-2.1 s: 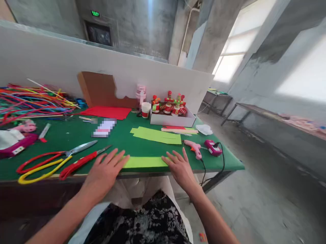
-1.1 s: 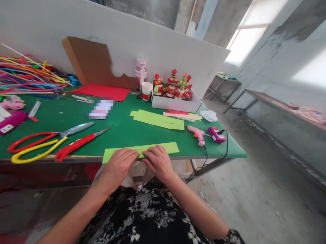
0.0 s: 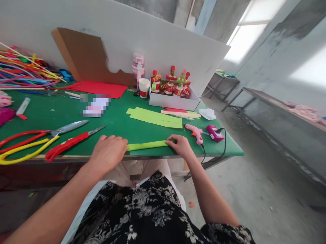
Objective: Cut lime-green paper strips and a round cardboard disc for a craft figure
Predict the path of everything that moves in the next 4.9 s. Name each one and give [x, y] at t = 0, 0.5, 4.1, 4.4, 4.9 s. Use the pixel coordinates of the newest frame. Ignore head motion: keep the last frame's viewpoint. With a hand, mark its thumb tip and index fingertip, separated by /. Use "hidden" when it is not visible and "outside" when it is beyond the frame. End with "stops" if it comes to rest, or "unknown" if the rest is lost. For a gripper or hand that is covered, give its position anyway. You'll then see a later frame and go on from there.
left hand: [125, 145]/[122, 151] [114, 153]/[118, 155] unknown
right hand: [166, 141]/[166, 142] [169, 146]/[167, 147] [171, 142]/[174, 145] stops

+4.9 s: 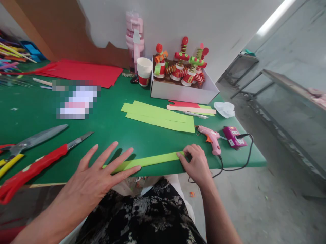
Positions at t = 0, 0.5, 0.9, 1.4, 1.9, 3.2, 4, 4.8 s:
lime-green paper strip: [143, 162] [143, 162] [143, 162] [143, 163] [138, 164] [137, 157] stops
left hand: [104, 176]/[139, 168] [104, 177]/[139, 167] [101, 176]/[138, 167] [114, 168]/[127, 160] [116, 172]/[124, 176] [127, 152]/[125, 162] [124, 154]/[126, 161] [133, 160]/[143, 158]
right hand: [179, 152]/[185, 158] [179, 152]/[185, 158] [180, 151]/[184, 158] [180, 150]/[184, 157] [144, 171]/[145, 169] [147, 153]/[150, 153] stops

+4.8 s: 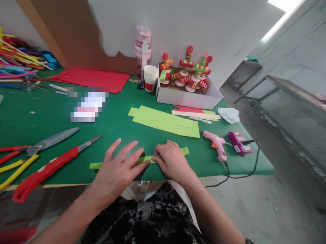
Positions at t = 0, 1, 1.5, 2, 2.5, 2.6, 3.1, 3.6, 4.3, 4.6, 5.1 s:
left hand: [140, 164]/[149, 162] [127, 173]/[147, 163] [122, 177]/[147, 163] [123, 176]/[148, 164] [123, 178]/[147, 164] [122, 178]/[147, 164] [120, 177]/[147, 164] [122, 174]/[147, 164] [120, 175]/[146, 165] [117, 174]/[147, 165] [131, 168]/[149, 162]
right hand: [153, 156]/[155, 157] [153, 158]/[156, 155] [182, 156]/[183, 152] [184, 152]/[186, 156] [182, 154]/[187, 158] [183, 154]/[187, 158] [183, 155]/[189, 159] [170, 174]/[162, 162] [146, 192]/[150, 163] [167, 177]/[167, 156] [142, 198]/[152, 158]

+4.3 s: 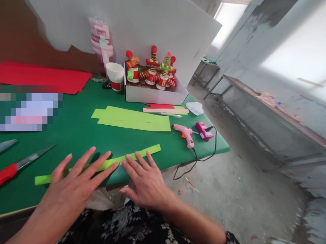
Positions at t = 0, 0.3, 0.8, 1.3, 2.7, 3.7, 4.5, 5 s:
lime-green paper strip: [113, 163] [112, 163] [112, 162] [103, 169] [110, 163] [100, 168] [103, 167] [109, 167]
left hand: [87, 183]/[117, 165] [83, 183]/[118, 165] [99, 173]/[120, 162] [35, 191]/[73, 163] [125, 187]/[114, 161] [74, 201]/[64, 174] [77, 199]/[73, 172] [57, 210]/[62, 178]
right hand: [118, 192]/[122, 162] [141, 172]/[140, 152] [112, 199]/[122, 157] [105, 194]/[110, 160] [117, 183]/[108, 164] [110, 186]/[108, 164] [112, 183]/[111, 162] outside/[52, 185]

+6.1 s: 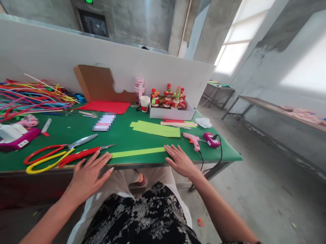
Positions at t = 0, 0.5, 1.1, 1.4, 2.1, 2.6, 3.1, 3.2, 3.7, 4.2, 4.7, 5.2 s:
lime-green paper strip: [140, 152] [138, 151] [132, 152] [141, 151] [130, 114] [130, 120] stops
lime-green paper strip: [155, 127] [155, 127] [155, 127] [155, 127] [155, 127] [155, 127] [157, 126] [158, 126] [148, 153] [146, 152] [143, 157] [139, 157]
left hand: [109, 167]/[112, 155] [145, 162]/[148, 150] [115, 163]/[114, 150] [113, 163]/[114, 152] [109, 108]/[107, 109] [136, 128]/[133, 124] [146, 128]/[145, 124] [147, 127]/[145, 123] [133, 158]/[140, 159] [132, 165]/[138, 157] [126, 165]/[135, 161] [116, 162]/[122, 160]
right hand: [165, 158]/[163, 146] [140, 166]/[145, 149] [152, 159]/[154, 147] [166, 156]/[169, 146] [165, 151]/[163, 142] [161, 152]/[163, 142] [161, 152]/[163, 143] [161, 152]/[163, 143] [147, 166]/[147, 149] [175, 147]/[174, 140] [151, 162]/[153, 150] [162, 158]/[159, 157]

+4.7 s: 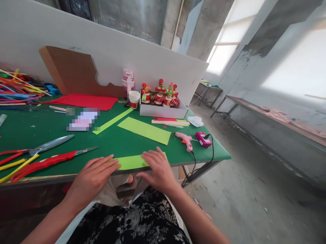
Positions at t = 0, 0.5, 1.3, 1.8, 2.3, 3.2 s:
lime-green paper strip: [130, 163] [127, 162] [132, 159] [134, 158] stops
left hand: [110, 172]/[121, 167] [97, 170]/[106, 167] [101, 158]/[94, 167] [101, 156]/[95, 168] [101, 155]/[94, 169] [98, 169]/[133, 158]
right hand: [140, 168]/[142, 153] [153, 162]/[150, 160] [166, 152]/[172, 161] stops

